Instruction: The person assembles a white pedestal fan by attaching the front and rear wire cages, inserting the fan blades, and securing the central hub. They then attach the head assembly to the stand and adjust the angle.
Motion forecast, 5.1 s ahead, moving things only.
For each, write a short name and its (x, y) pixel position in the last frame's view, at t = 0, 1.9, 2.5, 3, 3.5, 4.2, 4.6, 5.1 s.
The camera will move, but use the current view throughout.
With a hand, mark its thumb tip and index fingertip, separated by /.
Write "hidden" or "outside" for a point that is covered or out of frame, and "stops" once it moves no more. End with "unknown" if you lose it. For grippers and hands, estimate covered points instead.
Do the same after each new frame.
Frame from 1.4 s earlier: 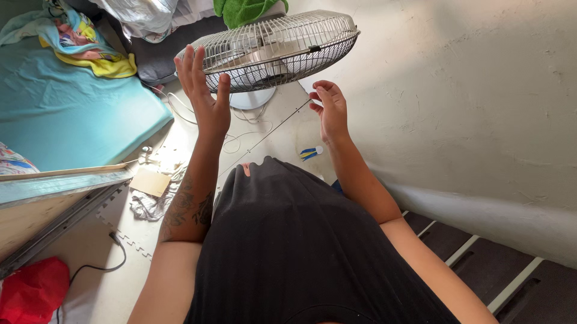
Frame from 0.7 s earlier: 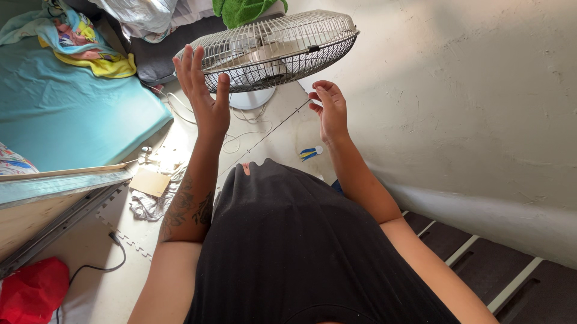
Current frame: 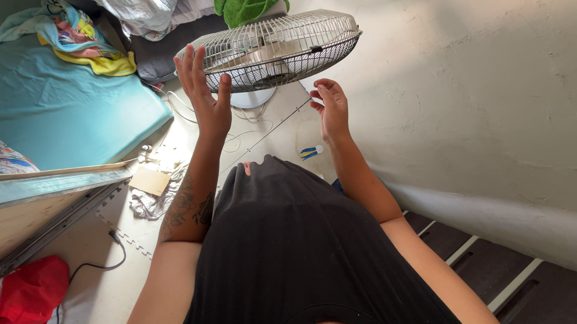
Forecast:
green cloth: (247, 10) hidden hidden (112, 226) (143, 256) (117, 238) (117, 238) hidden
left hand: (229, 75)/(202, 49) (199, 102)/(178, 81) unknown

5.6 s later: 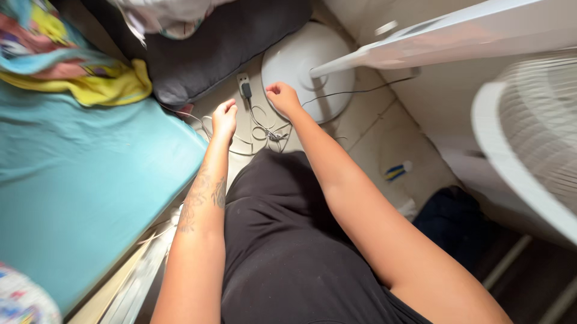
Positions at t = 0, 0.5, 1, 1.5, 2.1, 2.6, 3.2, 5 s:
white power strip: (243, 85) (243, 85) (237, 103) (231, 120) (257, 128) (492, 171) hidden hidden
black power adapter plug: (246, 90) (251, 103) (250, 106) (278, 101) (291, 123) (290, 124) hidden hidden
left hand: (235, 106)/(234, 100) (239, 121)/(239, 115) (231, 99)/(242, 99) (225, 114)/(234, 118) (235, 120)/(231, 120) (267, 98)/(262, 86) (574, 162)/(574, 114) unknown
right hand: (265, 91)/(265, 87) (246, 107)/(256, 95) (249, 107)/(249, 96) (271, 96)/(276, 96) (290, 127)/(290, 118) (290, 122)/(286, 110) (408, 178)/(422, 155) unknown

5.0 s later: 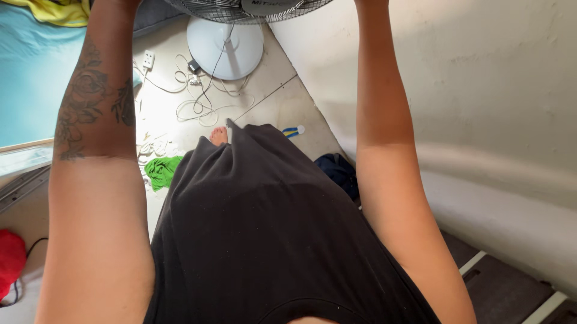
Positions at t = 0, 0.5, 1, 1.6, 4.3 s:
black wire front fan grille: hidden hidden (246, 4) (225, 15) (260, 19)

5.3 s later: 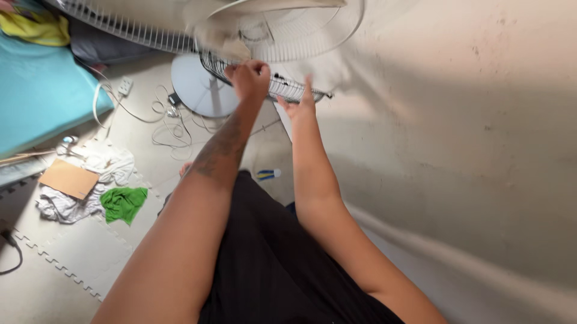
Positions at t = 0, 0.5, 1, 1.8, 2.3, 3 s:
green cloth: (123, 203) (123, 203) (123, 203) (123, 203) (123, 203) (125, 116)
black wire front fan grille: (266, 83) (265, 93) (246, 108) (168, 118) (160, 126) (178, 115)
left hand: (261, 58)/(256, 54) (220, 62)/(211, 59) (204, 71)/(196, 50) (139, 155)/(123, 151) (149, 157)/(130, 149) (140, 143)/(134, 143)
right hand: (310, 74)/(304, 87) (292, 96)/(290, 100) (274, 129)/(280, 123) (201, 131)/(205, 122) (186, 126)/(189, 119) (200, 112)/(201, 103)

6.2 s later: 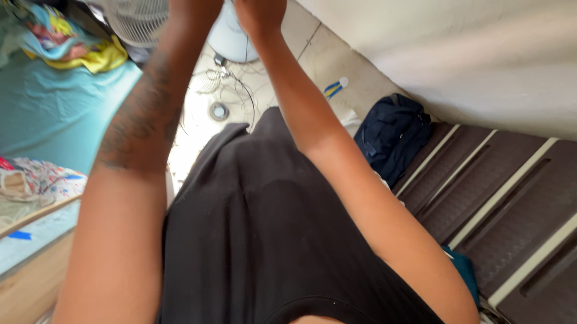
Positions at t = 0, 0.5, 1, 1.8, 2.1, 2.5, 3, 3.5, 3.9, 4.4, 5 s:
white blade hub cap: hidden hidden hidden (233, 13) (231, 10) (231, 5) (228, 2) outside outside stops

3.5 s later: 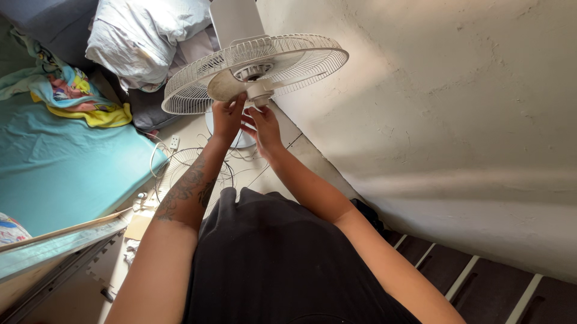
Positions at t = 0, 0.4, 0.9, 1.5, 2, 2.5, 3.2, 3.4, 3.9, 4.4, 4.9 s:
white fan blade propeller: (258, 89) (257, 89) (256, 91) (255, 92) (255, 91) (252, 87) (245, 84) (240, 89) stops
white blade hub cap: (261, 100) (260, 101) (259, 102) (258, 102) (258, 101) (256, 100) (251, 99) stops
left hand: (244, 95)/(245, 95) (243, 95)/(244, 94) (242, 96)/(243, 94) (241, 97)/(242, 96) (241, 97)/(242, 95) (236, 96)/(233, 92) (270, 106)/(281, 84) (247, 124)/(255, 90) (239, 123)/(246, 96) (238, 112)/(251, 80) (233, 111)/(245, 83)
right hand: (251, 109)/(260, 103) (251, 108)/(267, 99) (254, 108)/(272, 100) (268, 102)/(263, 105) (253, 104)/(265, 100) (265, 97)/(254, 102) (249, 104)/(250, 95) (247, 103)/(246, 100) (251, 95)/(238, 103) (242, 104)/(252, 96) (258, 98)/(244, 99)

